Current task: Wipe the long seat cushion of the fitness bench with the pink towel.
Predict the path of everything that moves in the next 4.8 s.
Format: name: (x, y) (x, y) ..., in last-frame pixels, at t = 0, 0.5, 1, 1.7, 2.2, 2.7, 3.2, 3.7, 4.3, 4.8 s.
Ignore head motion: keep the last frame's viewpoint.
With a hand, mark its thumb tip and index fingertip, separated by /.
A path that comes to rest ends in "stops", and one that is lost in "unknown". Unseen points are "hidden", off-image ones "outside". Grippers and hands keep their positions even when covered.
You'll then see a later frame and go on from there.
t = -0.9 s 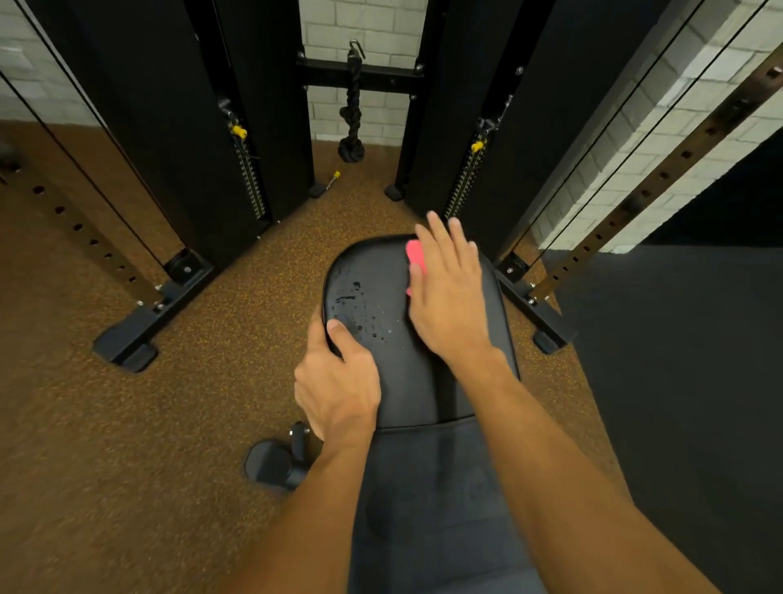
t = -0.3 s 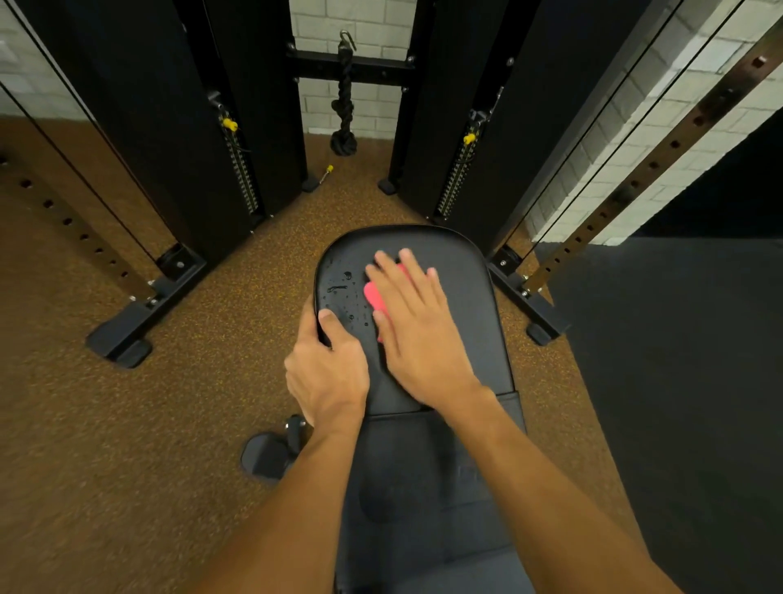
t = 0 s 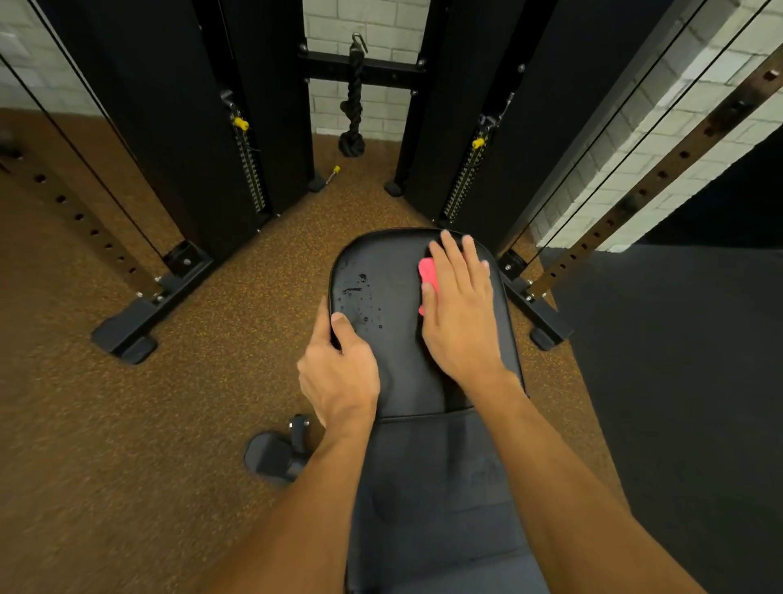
pink towel: (436, 279) (407, 308) (354, 320) (352, 269) (347, 252) (330, 265) (336, 257) (464, 233) (437, 278) (485, 254)
left hand: (332, 313)/(318, 294) (324, 328)/(325, 308) (346, 311)/(319, 282) (360, 262)/(337, 234) (343, 236)/(336, 251) (314, 252)/(335, 262) (324, 239)/(339, 238) (464, 224)/(453, 228) (382, 260)/(395, 227) (368, 248)/(355, 230)
right hand: (432, 280)/(436, 245) (429, 326)/(431, 289) (407, 330)/(404, 301) (466, 301)/(482, 270) (469, 300)/(483, 271) (470, 302)/(482, 272) (472, 305)/(485, 276) (485, 309)/(507, 277) (461, 272)/(481, 243) (488, 246)/(483, 251)

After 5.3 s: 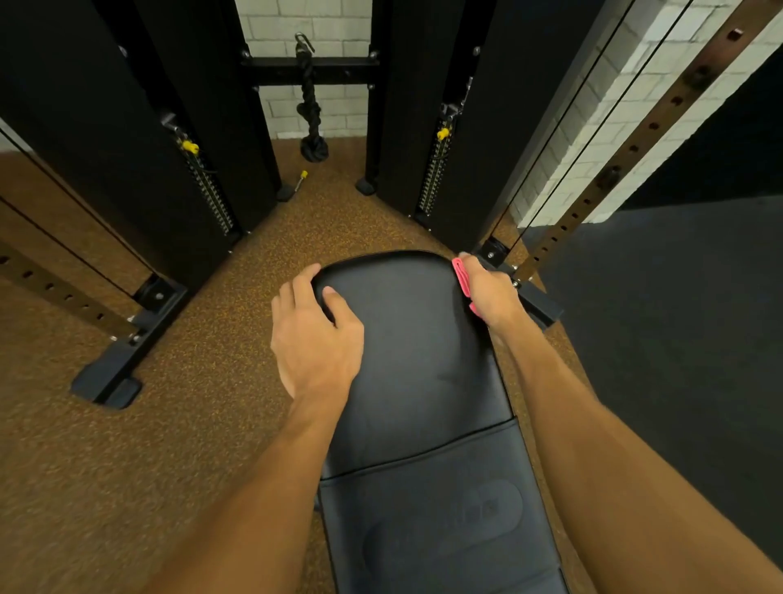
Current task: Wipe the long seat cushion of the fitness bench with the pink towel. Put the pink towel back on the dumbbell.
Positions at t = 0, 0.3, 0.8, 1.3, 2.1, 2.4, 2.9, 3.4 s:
pink towel: (465, 282) (400, 245) (390, 264) (410, 460) outside outside outside outside
left hand: (324, 291)/(310, 268) (318, 292)/(310, 265) (297, 293)/(300, 268) (356, 412)/(397, 440) outside outside outside outside
right hand: (456, 253)/(457, 288) (384, 236)/(392, 248) (381, 241)/(373, 237) (401, 432)/(398, 406) outside outside outside outside

